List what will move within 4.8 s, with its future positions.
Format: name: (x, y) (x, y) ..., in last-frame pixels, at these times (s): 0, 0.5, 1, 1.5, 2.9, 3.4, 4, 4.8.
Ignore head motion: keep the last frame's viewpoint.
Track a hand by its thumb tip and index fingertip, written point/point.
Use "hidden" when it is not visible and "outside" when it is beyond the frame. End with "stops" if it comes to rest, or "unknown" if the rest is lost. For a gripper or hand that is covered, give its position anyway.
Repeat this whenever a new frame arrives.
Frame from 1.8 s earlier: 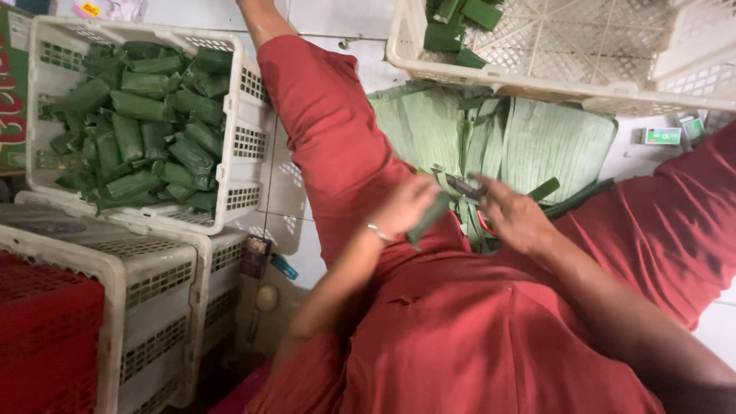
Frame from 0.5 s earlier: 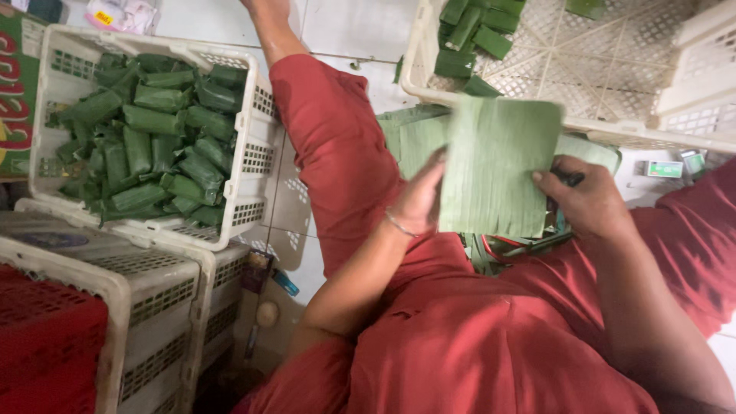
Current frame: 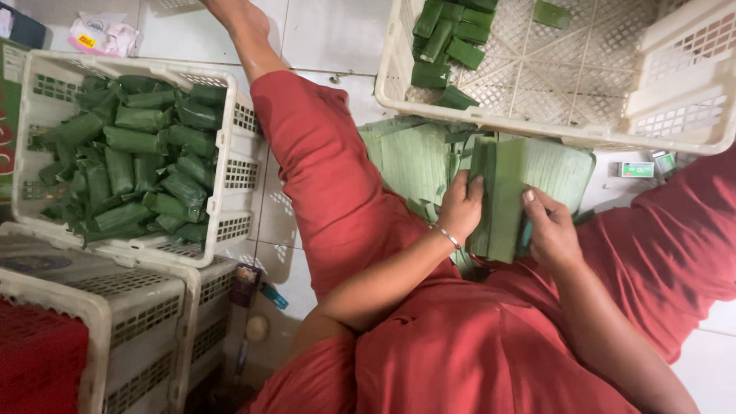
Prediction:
small teal and metal stapler: (528, 230) (498, 212) hidden hidden hidden hidden (542, 244) (561, 226)
pale banana leaf sheet: (498, 198) (481, 206) (483, 215) (481, 218) (491, 195) (492, 206) (502, 218) (543, 184)
small green leaf roll: (465, 53) (465, 53) (468, 63) (485, 62) hidden hidden hidden hidden
left hand: (479, 176)/(477, 176) (476, 194)/(473, 202) (477, 203)/(477, 203) (475, 204)/(472, 201) (484, 199)/(490, 194) (480, 195)/(487, 201) (492, 189)/(487, 199) (489, 166)/(483, 167)
right hand: (527, 192)/(512, 187) (485, 212)/(489, 186) (484, 76)/(481, 67) (486, 85)/(496, 64) (497, 220)/(506, 205) (494, 217)/(501, 199) (511, 220)/(512, 204) (558, 190)/(562, 178)

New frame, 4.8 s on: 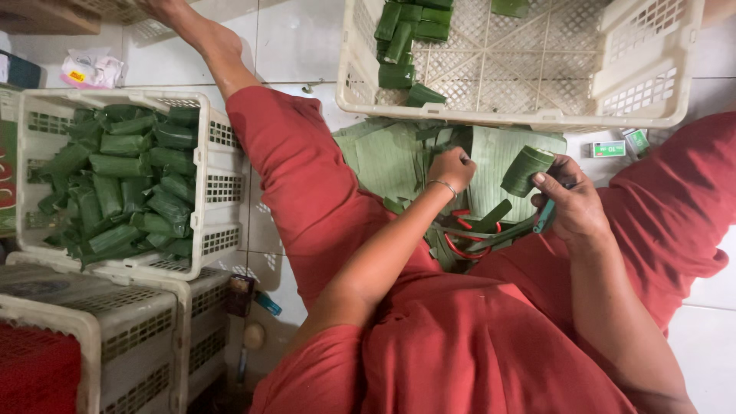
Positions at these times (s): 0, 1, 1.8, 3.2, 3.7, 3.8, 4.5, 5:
small teal and metal stapler: (546, 212) (499, 232) (482, 224) (494, 256) (507, 262) (512, 266) (502, 235) (502, 253)
banana leaf parcel wrapper: (391, 159) (463, 204) (451, 204) (465, 257) (470, 266) (472, 264) (466, 275) (455, 250)
left hand: (474, 158)/(469, 160) (459, 202)/(458, 180) (461, 214)/(460, 186) (447, 216)/(455, 212) (464, 229)/(458, 211) (462, 234)/(453, 216) (469, 239)/(460, 239) (452, 202)/(468, 212)
right hand: (539, 176)/(543, 164) (480, 205)/(483, 191) (461, 226)/(466, 194) (474, 209)/(474, 207) (478, 236)/(479, 226) (487, 237)/(486, 231) (482, 233)/(481, 225) (497, 220)/(490, 213)

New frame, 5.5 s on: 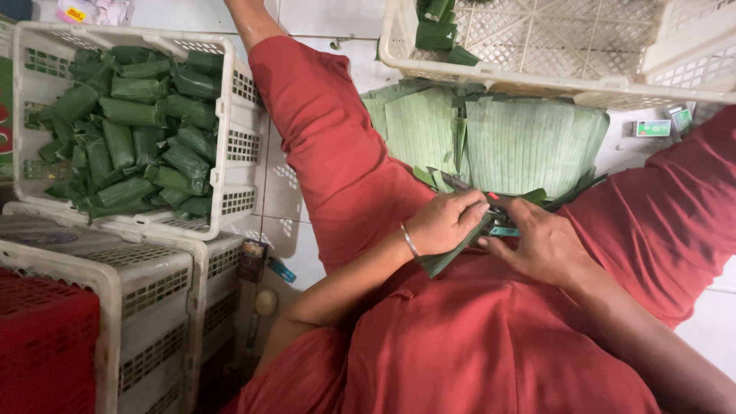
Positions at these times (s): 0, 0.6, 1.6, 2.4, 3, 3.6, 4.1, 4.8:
small teal and metal stapler: (501, 224) (499, 229) (544, 224) (515, 239) (529, 241) (517, 240) (497, 228) (484, 219)
banana leaf parcel wrapper: (452, 245) (449, 243) (496, 234) (482, 255) (487, 253) (478, 230) (465, 231) (449, 228)
left hand: (486, 208)/(483, 207) (481, 205)/(483, 211) (501, 240)/(495, 198) (477, 226)/(483, 221) (495, 237)/(484, 231) (482, 196)/(491, 202) (480, 211)/(479, 210) (463, 201)/(460, 202)
right hand: (486, 242)/(501, 202) (491, 233)/(494, 206) (518, 222)/(522, 210) (490, 237)/(495, 218) (507, 236)/(510, 224) (513, 214)/(508, 208) (482, 245)/(494, 204) (476, 224)/(478, 201)

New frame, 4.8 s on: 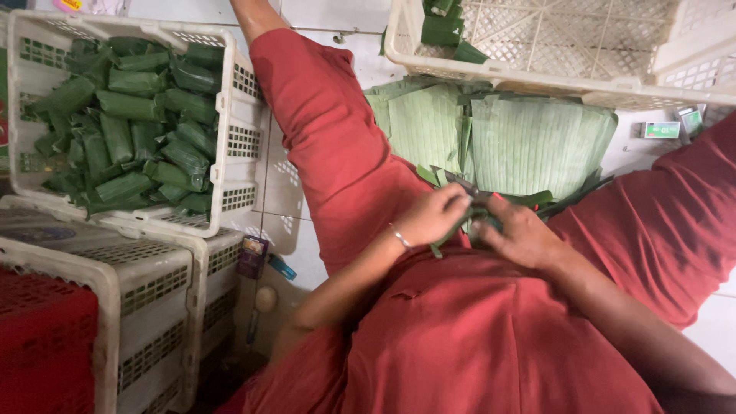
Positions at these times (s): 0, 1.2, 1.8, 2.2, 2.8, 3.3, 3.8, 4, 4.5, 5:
small teal and metal stapler: (486, 219) hidden (567, 152) (520, 173) (560, 56) hidden hidden hidden hidden hidden
banana leaf parcel wrapper: (451, 228) (86, 106) stops
pale banana leaf sheet: (423, 128) (428, 124) (508, 133) (496, 155) (486, 167) (489, 184) (491, 183) (487, 177) (492, 168) (511, 156)
small green leaf roll: hidden hidden hidden hidden hidden outside (511, 8) (526, 83) (496, 159) hidden
left hand: (465, 200)/(463, 201) (384, 148)/(385, 137) (470, 122)/(492, 118) (491, 140)/(494, 142) (482, 160)/(480, 160) (490, 181)/(488, 176) (491, 172)/(491, 161) (484, 161)/(486, 152) (490, 149)/(495, 148) (505, 167)/(509, 166)
right hand: (478, 223)/(480, 201) (473, 127)/(470, 118) (541, 142)/(542, 135) (504, 165)/(508, 143) (552, 44)/(540, 32) outside (507, 26)/outside (531, 101)/(528, 67) (515, 175)/(510, 155) (517, 170)/(531, 163)

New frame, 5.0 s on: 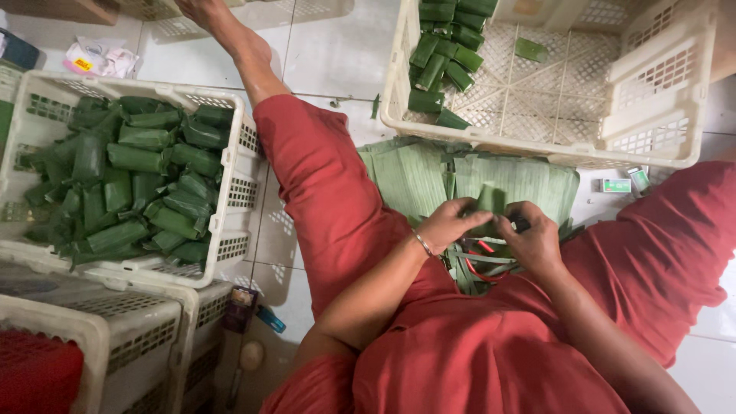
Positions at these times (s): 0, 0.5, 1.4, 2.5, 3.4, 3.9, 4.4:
small teal and metal stapler: hidden hidden (529, 215) hidden (499, 230) (504, 263) (494, 264)
pale banana leaf sheet: (491, 205) (478, 213) (503, 212) hidden hidden hidden hidden
banana leaf parcel wrapper: (411, 178) (411, 178) (411, 178) (491, 216) (475, 208) (475, 253) (467, 267)
left hand: (485, 216)/(489, 214) (467, 207)/(476, 203) (465, 196)/(460, 194) (494, 223)/(491, 205) (482, 220)/(479, 190) (480, 249)/(473, 227) (456, 225)/(461, 220)
right hand: (497, 218)/(508, 211) (479, 237)/(481, 214) (508, 215)/(511, 205) (500, 220)/(497, 201) (481, 233)/(498, 200) (484, 226)/(489, 205) (479, 221)/(476, 221)

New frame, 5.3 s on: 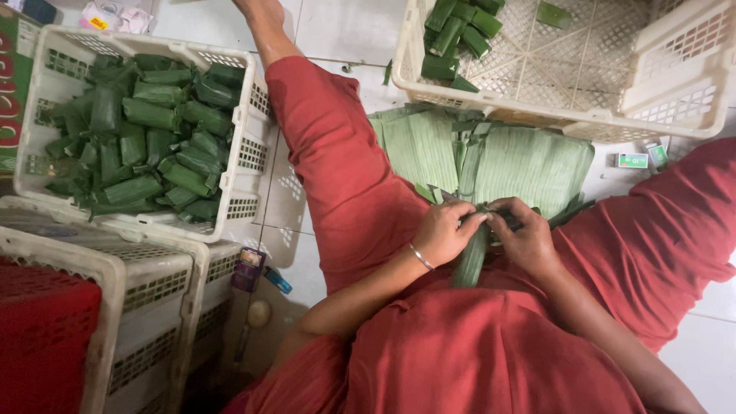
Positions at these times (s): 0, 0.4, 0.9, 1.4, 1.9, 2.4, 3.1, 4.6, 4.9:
small teal and metal stapler: (509, 221) (512, 239) (493, 237) (484, 239) (514, 218) (525, 239) (520, 256) (506, 250) (518, 254)
banana leaf parcel wrapper: (470, 252) (471, 240) (450, 245) (448, 254) (453, 236) (480, 225) (485, 247) (476, 265) (479, 263)
left hand: (485, 217)/(474, 213) (470, 195)/(483, 206) (468, 211)/(471, 214) (477, 228)/(474, 229) (463, 195)/(485, 203) (489, 229)/(478, 188) (489, 237)/(486, 219) (476, 239)/(468, 225) (480, 256)/(471, 231)
right hand: (490, 217)/(492, 208) (499, 204)/(497, 204) (481, 246)/(492, 218) (476, 251)/(489, 231) (493, 219)/(499, 194) (502, 231)/(505, 220) (500, 229)/(497, 223) (481, 249)/(487, 238) (493, 251)/(493, 241)

